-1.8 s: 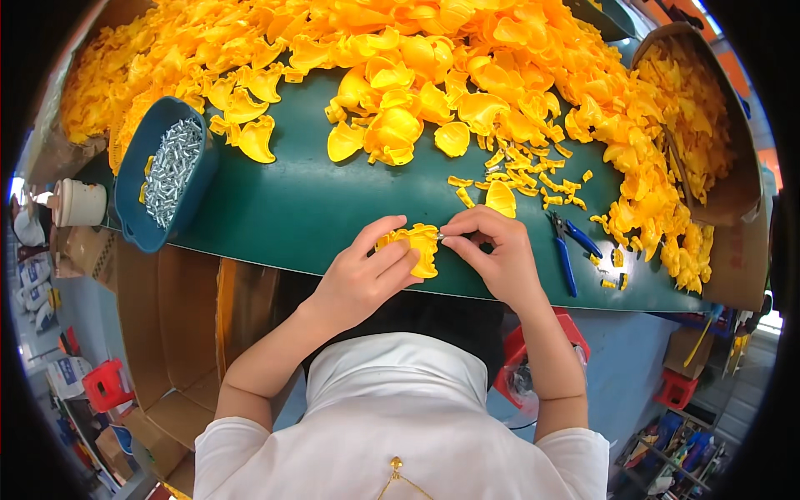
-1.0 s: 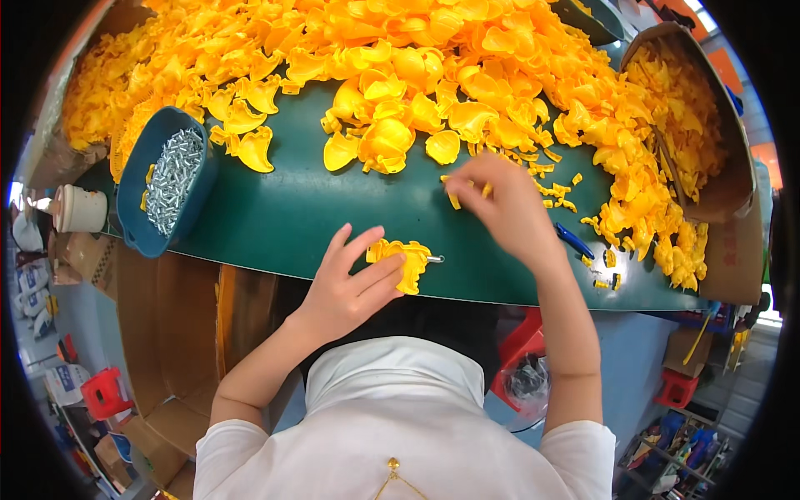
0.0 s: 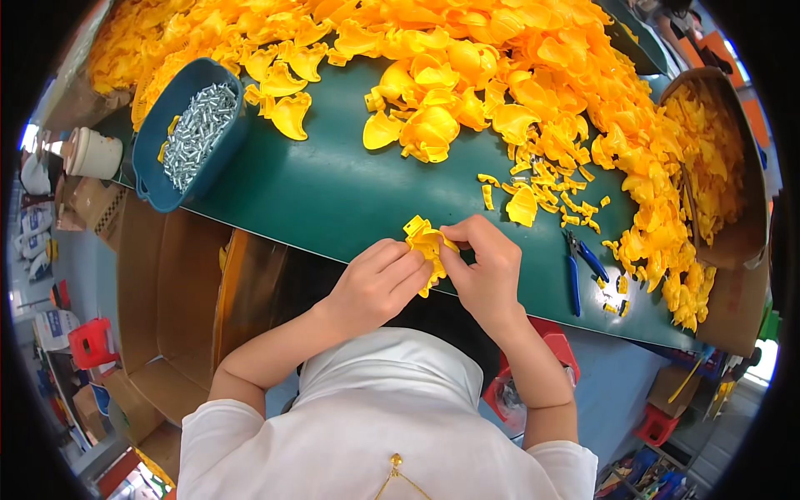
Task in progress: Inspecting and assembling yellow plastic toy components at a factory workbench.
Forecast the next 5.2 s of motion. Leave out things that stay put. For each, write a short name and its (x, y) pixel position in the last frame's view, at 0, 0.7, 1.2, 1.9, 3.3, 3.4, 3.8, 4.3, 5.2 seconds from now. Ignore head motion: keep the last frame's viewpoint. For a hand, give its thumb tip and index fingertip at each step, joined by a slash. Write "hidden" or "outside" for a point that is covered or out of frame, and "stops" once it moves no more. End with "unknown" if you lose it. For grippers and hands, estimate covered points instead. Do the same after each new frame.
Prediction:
yellow toothed shell half: (424, 254) (430, 255) (434, 254) (444, 276) (445, 272) (445, 276) (446, 282) (452, 297) (412, 275)
yellow pointed shell cover: (514, 122) (514, 122) (514, 122) (514, 122) (495, 276) (477, 281) (473, 284) (464, 302) (416, 278)
metal spring pin: (453, 269) (460, 270) (459, 273) (463, 243) (426, 280) (433, 291) (440, 299) (441, 279) (377, 251)
left hand: (415, 282)/(426, 266) (416, 283)/(425, 270) (418, 280)/(427, 268) (414, 252)/(458, 259) (438, 313)/(444, 214) (441, 323)/(451, 221) (446, 327)/(461, 233) (441, 303)/(452, 238) (401, 182)/(395, 247)
right hand: (442, 241)/(447, 234) (454, 259)/(440, 231) (455, 263)/(446, 235) (498, 175)/(492, 151) (471, 309)/(502, 242) (453, 317)/(485, 248) (451, 316)/(481, 254) (426, 326)/(464, 244) (402, 302)/(444, 283)

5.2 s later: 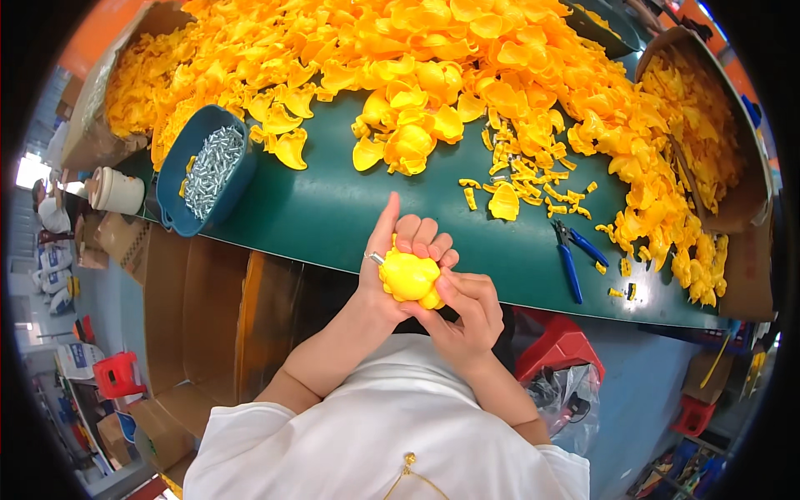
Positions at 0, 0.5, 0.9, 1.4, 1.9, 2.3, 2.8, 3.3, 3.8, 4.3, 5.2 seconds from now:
yellow toothed shell half: (408, 276) (430, 261) (428, 262) (210, 281) hidden hidden hidden hidden hidden hidden hidden
yellow toothed shell half: (289, 149) (289, 149) (289, 149) (289, 149) (287, 150) (402, 242) (433, 240) (433, 254) stops
yellow pointed shell cover: (411, 278) (432, 260) (429, 259) (211, 280) hidden hidden hidden hidden hidden hidden hidden
metal spring pin: (375, 257) (460, 265) (458, 269) (221, 269) hidden hidden hidden hidden hidden hidden hidden
metal spring pin: hidden hidden hidden hidden hidden hidden hidden (455, 246) (458, 244) (448, 235) (439, 228)
left hand: (392, 197)/(390, 252) (385, 250)/(419, 249) (430, 279)/(421, 260) (196, 254)/(203, 264) (286, 185)/(292, 164) (399, 275)/(407, 262) (424, 267)/(432, 258) (419, 278)/(428, 268) (419, 278)/(427, 270) (423, 284)/(430, 275) (427, 280)/(431, 269)
right hand: (402, 302)/(435, 279) (425, 282)/(435, 248) (429, 282)/(437, 256) (433, 249)/(432, 228) (493, 200)/(495, 194) (515, 179)/(519, 174) (499, 187)/(497, 176) (461, 254)/(457, 242) (459, 245)/(464, 233) (480, 206)/(491, 202) (459, 259)/(459, 252)

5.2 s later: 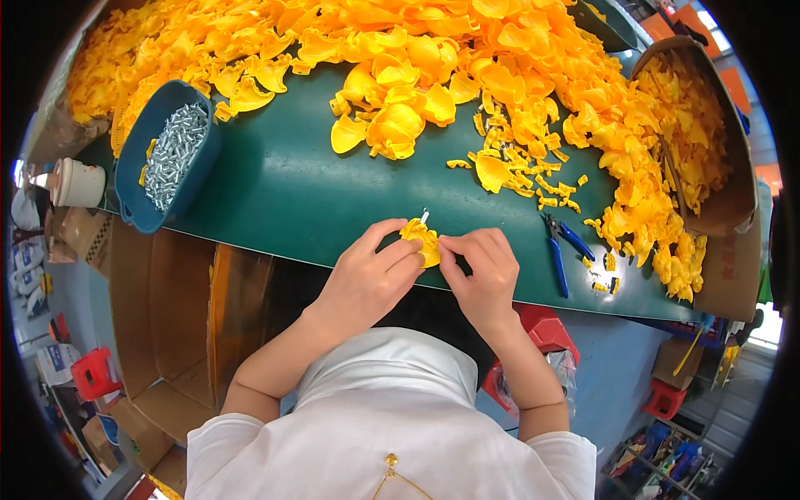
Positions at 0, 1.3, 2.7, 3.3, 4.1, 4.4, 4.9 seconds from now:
yellow toothed shell half: (420, 242) (415, 253) (417, 251) (428, 270) (425, 264) (420, 262) (416, 260)
yellow oval plastic piece: (491, 172) (434, 227) (421, 238) (423, 249) (442, 248) (423, 247) (422, 248)
metal spring pin: (424, 216) (444, 256) hidden (444, 278) hidden hidden hidden
left hand: (410, 272)/(415, 262) (405, 275)/(421, 259) (405, 269)/(425, 257) (413, 266)/(409, 229) (396, 282)/(414, 270) stops
right hand: (443, 250)/(445, 243) (440, 234)/(440, 215) (436, 255)/(424, 228) (439, 257)/(428, 235) (455, 252)/(458, 244) (436, 246)/(442, 238) (434, 245)/(440, 239)

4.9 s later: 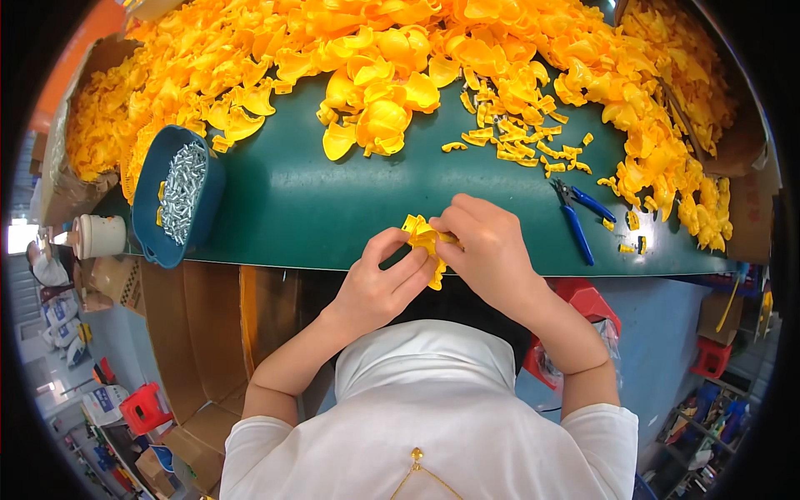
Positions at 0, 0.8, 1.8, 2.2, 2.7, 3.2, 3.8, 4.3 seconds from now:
yellow toothed shell half: (425, 250) (436, 249) (440, 251) (437, 248) (435, 245) (442, 256) (410, 228) (427, 225)
yellow oval plastic piece: (432, 237) (439, 238) (443, 241) (440, 238) (442, 228) (454, 248) (442, 298) (432, 289)
small yellow curved clip: (412, 224) (416, 223) (420, 225) (418, 222) (414, 217) (418, 260) (375, 220) (402, 212)
metal spring pin: hidden (468, 256) (473, 254) (470, 256) hidden hidden (447, 213) (459, 219)
left hand: (417, 272)/(430, 260) (419, 270)/(431, 262) (424, 274)/(435, 263) (422, 273)/(431, 267) (431, 266)/(442, 256) (436, 248)/(458, 220) (402, 217)/(411, 190) (401, 219)/(407, 186)
right hand: (444, 233)/(448, 226) (457, 247)/(437, 224) (460, 246)/(442, 223) (461, 247)/(443, 222) (458, 238)/(446, 215) (475, 249)/(460, 231) (462, 312)/(462, 304) (439, 301)/(444, 293)

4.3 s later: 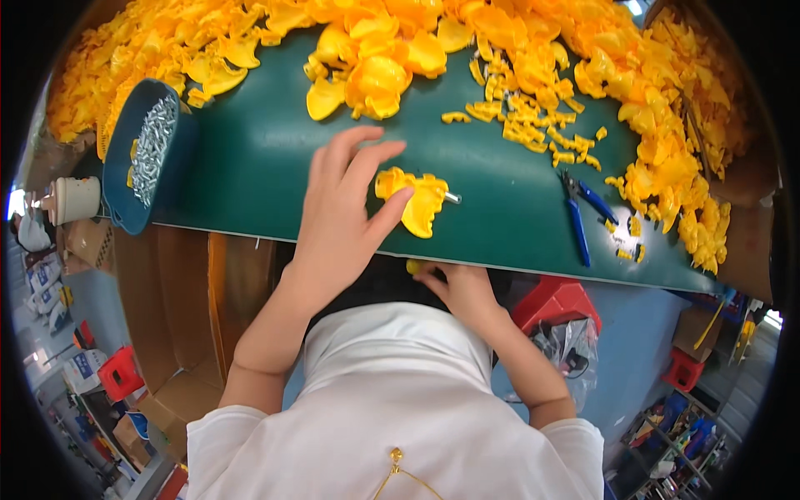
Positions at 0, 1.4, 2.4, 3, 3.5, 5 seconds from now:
yellow toothed shell half: (416, 200) (415, 227) (409, 225) (408, 225) (409, 226) (425, 225)
yellow oval plastic piece: (414, 266) (453, 206) (420, 206) (418, 208) (417, 214) (438, 207)
small yellow curved clip: (389, 182) (392, 200) (391, 199) (392, 199) (393, 202) (405, 192)
metal spring pin: (452, 197) (449, 236) hidden hidden (446, 237) hidden
left hand: (387, 190)/(397, 154) (400, 258)/(412, 239) (400, 255)/(411, 238) (400, 258)/(411, 241) (402, 254)/(412, 241) (433, 271)/(423, 227)
right hand: (420, 281)/(426, 272) (464, 210)/(444, 185) (428, 209)/(427, 198) (428, 207)/(425, 196) (436, 227)/(421, 198) (450, 226)/(439, 177)

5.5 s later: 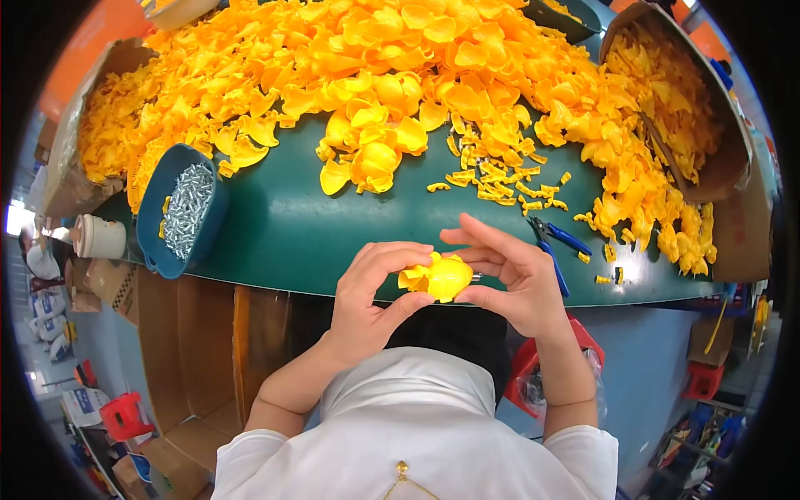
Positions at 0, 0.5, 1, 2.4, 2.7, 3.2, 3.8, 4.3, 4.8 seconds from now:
yellow toothed shell half: (432, 279) (429, 294) (427, 291) (415, 291) (411, 293) (406, 293) (406, 289) stops
yellow oval plastic piece: (449, 275) (442, 290) (438, 287) (490, 236) (493, 270) (537, 201) hidden hidden hidden
small yellow curved clip: (409, 279) (405, 295) (403, 294) (385, 285) (383, 287) (378, 285) (378, 280) (381, 279) (384, 276)
metal spring pin: (475, 275) (473, 287) (468, 277) (452, 283) (448, 283) stops
left hand: (433, 299)/(425, 260) (437, 319)/(423, 270) (433, 317)/(418, 262) (359, 264)/(422, 270) (353, 266)/(417, 270) (352, 265)/(411, 269) (353, 258)/(412, 265) (358, 259)/(418, 265) (365, 256)/(431, 267)
right hand: (457, 300)/(458, 217) (451, 316)/(458, 213) (449, 311)/(461, 198) (487, 234)/(463, 206) (489, 246)/(447, 230) (524, 204)/(504, 184) (529, 55)/(531, 50) (513, 80)/(525, 72) (474, 242)/(472, 220)

